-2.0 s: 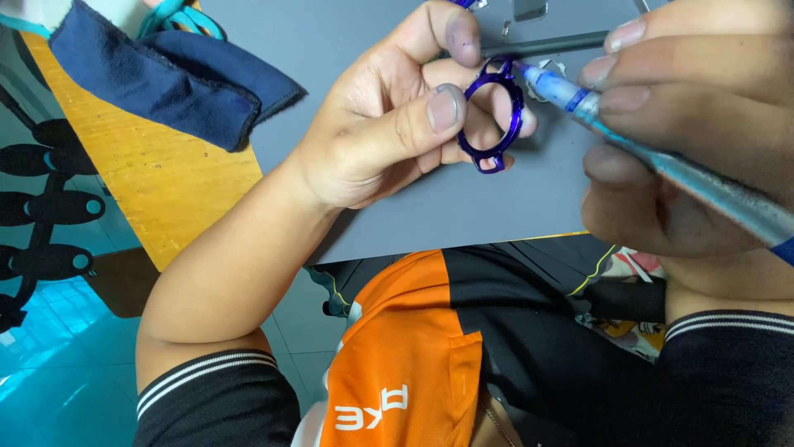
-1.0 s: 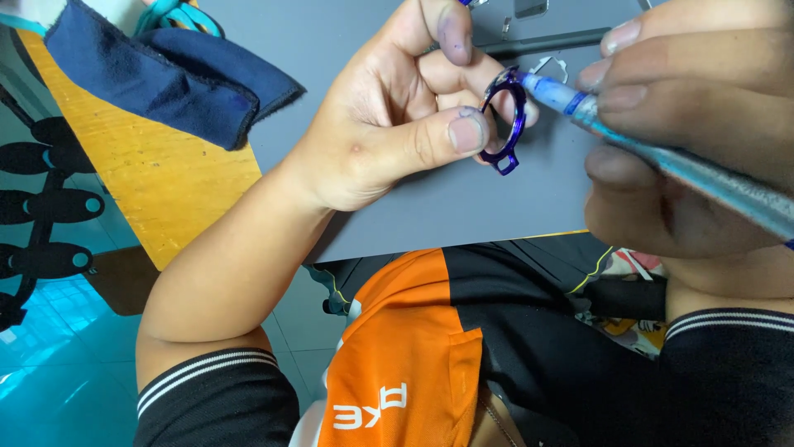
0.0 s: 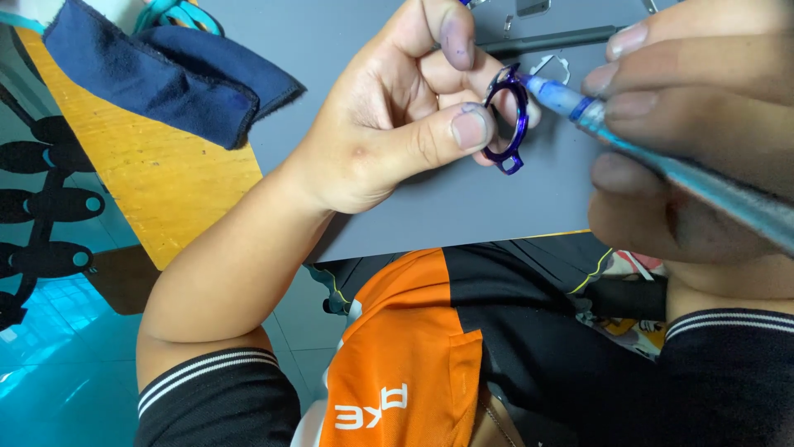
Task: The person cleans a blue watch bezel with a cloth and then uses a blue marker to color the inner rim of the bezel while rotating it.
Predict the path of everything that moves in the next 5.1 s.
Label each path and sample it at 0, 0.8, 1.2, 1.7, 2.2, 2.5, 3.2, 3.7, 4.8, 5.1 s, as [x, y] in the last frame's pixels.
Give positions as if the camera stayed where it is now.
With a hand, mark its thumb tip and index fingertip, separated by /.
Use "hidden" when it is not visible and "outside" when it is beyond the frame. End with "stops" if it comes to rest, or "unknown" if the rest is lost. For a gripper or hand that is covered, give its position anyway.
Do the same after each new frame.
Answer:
blue ring-shaped watch bezel: [505, 119] [508, 127] [489, 102] [468, 86] [466, 75] [464, 84] [475, 97] [475, 99] [482, 134] [500, 118]
blue and silver marker: [692, 176] [714, 194] outside outside outside outside [734, 169] [710, 166] [766, 147] [766, 141]
left hand: [480, 127]/[460, 68] [482, 130]/[463, 74] [456, 143]/[472, 26] [430, 108]/outside [429, 95]/outside [428, 102]/[466, 10] [429, 106]/[472, 21] [436, 108]/[479, 12] [451, 150]/[481, 38] [480, 169]/[483, 45]
right hand: [616, 154]/[620, 117] [595, 166]/[600, 112] [699, 142]/[702, 86] [700, 159]/[704, 92] outside outside [611, 149]/[621, 88] [597, 144]/[602, 93] [653, 152]/[662, 99] [644, 151]/[645, 94]

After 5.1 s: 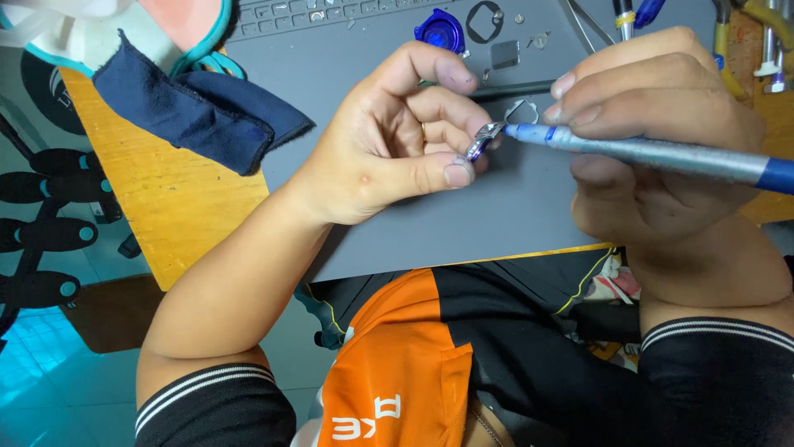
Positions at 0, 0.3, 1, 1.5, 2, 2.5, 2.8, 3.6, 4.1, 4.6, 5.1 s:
blue ring-shaped watch bezel: [481, 143] [469, 124] [470, 141] [479, 140] [475, 141] [474, 147] [471, 138] [465, 120] [465, 118] [463, 120] [459, 134]
blue and silver marker: [664, 154] [695, 150] [654, 144] [652, 147] [643, 151] [666, 165] [687, 155] [649, 174] [645, 170] [641, 168] [655, 183]
left hand: [467, 182]/[466, 88] [454, 136]/[452, 54] [442, 144]/[459, 74] [464, 166]/[459, 83] [462, 156]/[456, 72] [458, 162]/[457, 79] [455, 142]/[456, 77] [436, 123]/[458, 66] [435, 119]/[464, 75] [432, 128]/[465, 56] [431, 149]/[482, 70]
right hand: [585, 162]/[584, 124] [668, 156]/[653, 127] [603, 153]/[605, 112] [588, 153]/[592, 118] [585, 152]/[581, 120] [582, 160]/[570, 134] [608, 156]/[601, 121] [564, 152]/[558, 127] [567, 155]/[561, 127] [574, 162]/[568, 130] [583, 173]/[585, 156]

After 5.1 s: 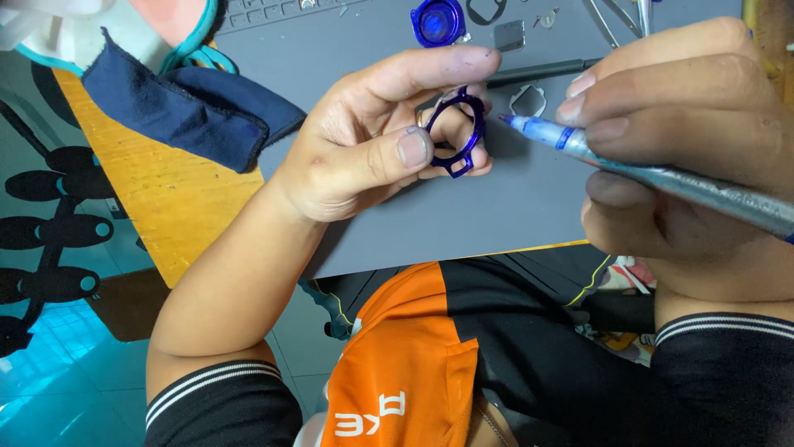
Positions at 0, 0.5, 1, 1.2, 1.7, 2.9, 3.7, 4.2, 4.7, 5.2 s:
blue ring-shaped watch bezel: [454, 130] [456, 109] [460, 107] [464, 113] [466, 114] [474, 122] [474, 119] [474, 116] [480, 123] [481, 118]
blue and silver marker: [670, 184] [666, 175] [659, 158] [655, 155] [654, 158] [661, 151] [661, 165] [661, 165] [659, 166] [666, 168]
left hand: [422, 149]/[479, 58] [430, 138]/[458, 51] [429, 124]/[465, 47] [439, 138]/[469, 54] [442, 139]/[469, 56] [453, 145]/[478, 69] [455, 144]/[474, 65] [459, 144]/[474, 62] [466, 153]/[479, 80] [465, 150]/[482, 73]
right hand: [588, 173]/[592, 153] [594, 174]/[600, 151] [594, 157]/[596, 116] [592, 154]/[591, 113] [585, 156]/[585, 121] [603, 143]/[599, 117] [588, 175]/[585, 127] [578, 170]/[581, 131] [592, 171]/[584, 137] [595, 161]/[580, 144]

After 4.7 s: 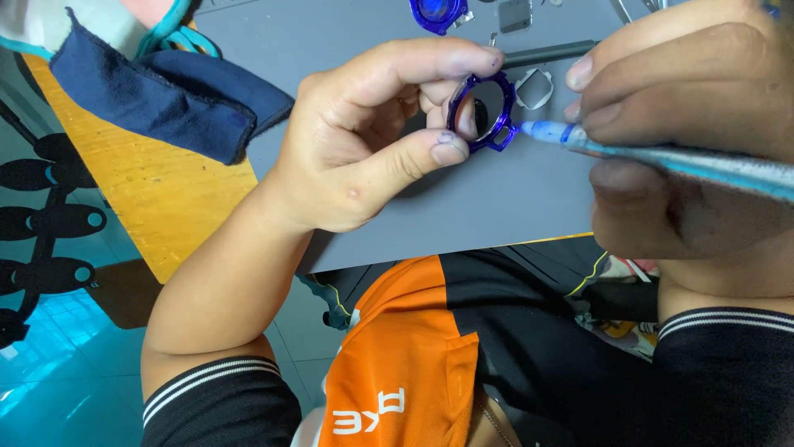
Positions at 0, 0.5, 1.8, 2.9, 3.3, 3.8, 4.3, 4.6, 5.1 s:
blue and silver marker: [685, 161] [690, 163] [683, 159] [678, 154] [676, 155] [676, 141] [672, 152] [680, 154] [706, 173]
left hand: [465, 145]/[480, 61] [464, 141]/[483, 54] [470, 135]/[486, 50] [481, 142]/[489, 65] [486, 143]/[496, 66] [483, 137]/[492, 64] [483, 140]/[493, 67] [484, 137]/[495, 66] [477, 137]/[494, 58]
right hand: [607, 167]/[597, 127] [610, 154]/[592, 134] [597, 155]/[589, 125] [581, 152]/[579, 112] [580, 158]/[576, 114] [611, 150]/[601, 110] [586, 154]/[584, 122] [591, 153]/[588, 119] [580, 165]/[572, 126]

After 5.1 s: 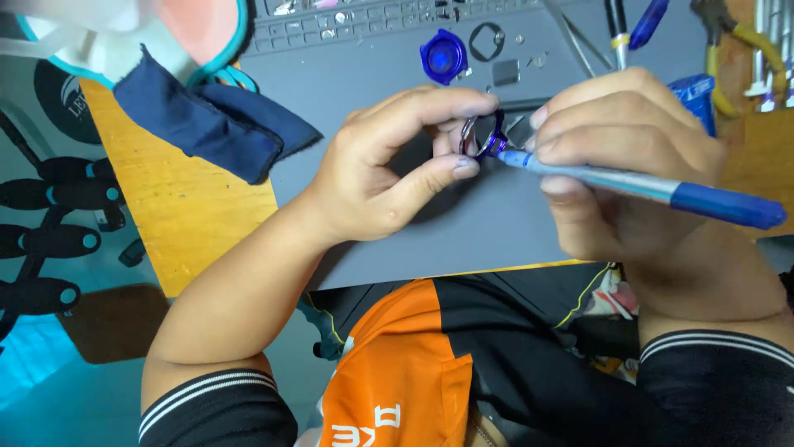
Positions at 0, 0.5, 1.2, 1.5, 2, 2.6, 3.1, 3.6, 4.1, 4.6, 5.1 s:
blue and silver marker: [639, 186] [627, 192] [652, 178] [653, 184] [653, 186] [646, 184] [652, 180] [644, 179] [647, 173] [648, 131] [553, 122]
left hand: [473, 161]/[488, 103] [470, 162]/[481, 107] [466, 160]/[476, 101] [466, 158]/[476, 99] [463, 156]/[470, 93] [466, 158]/[473, 95] [465, 156]/[473, 97] [468, 159]/[475, 97] [465, 161]/[472, 97] [456, 155]/[463, 90] [472, 168]/[470, 105]
right hand: [552, 180]/[545, 153] [542, 188]/[535, 157] [564, 173]/[556, 138] [558, 170]/[560, 140] [558, 175]/[560, 140] [552, 178]/[552, 147] [564, 180]/[558, 146] [553, 180]/[546, 148] [548, 172]/[543, 146] [591, 133]/[608, 97] [466, 180]/[530, 114]

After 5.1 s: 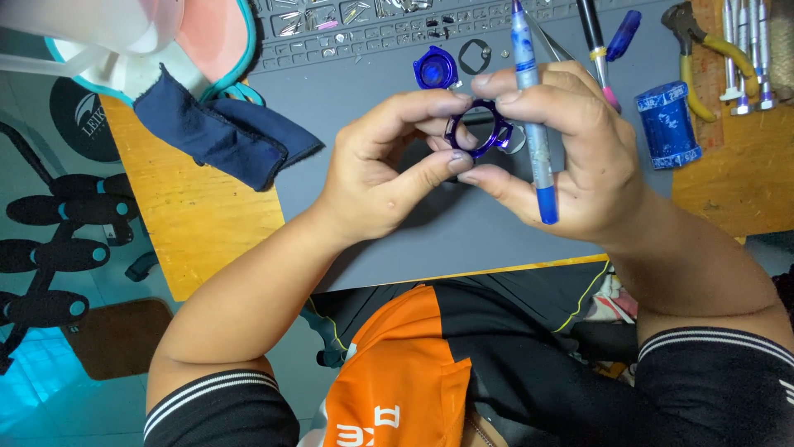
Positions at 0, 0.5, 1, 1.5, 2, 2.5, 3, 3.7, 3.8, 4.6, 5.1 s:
blue ring-shaped watch bezel: [478, 129] [486, 141] [473, 195] [460, 155] [459, 158] [463, 156] stops
blue and silver marker: [533, 114] [541, 127] [509, 181] [656, 163] [622, 184] [619, 182] [616, 176] [629, 182] [627, 186] [633, 178] [635, 177]
left hand: [463, 161]/[459, 103] [431, 157]/[460, 86] [458, 233]/[494, 160] [458, 208]/[478, 110] [462, 209]/[476, 115] [468, 205]/[479, 111] stops
right hand: [458, 172]/[511, 107] [479, 161]/[515, 127] [489, 191]/[487, 180] [609, 167]/[599, 135] [548, 181]/[544, 152] [555, 186]/[542, 154] [549, 182]/[545, 148] [558, 179]/[550, 149] [553, 184]/[544, 159] [564, 176]/[553, 150] [565, 176]/[555, 149]

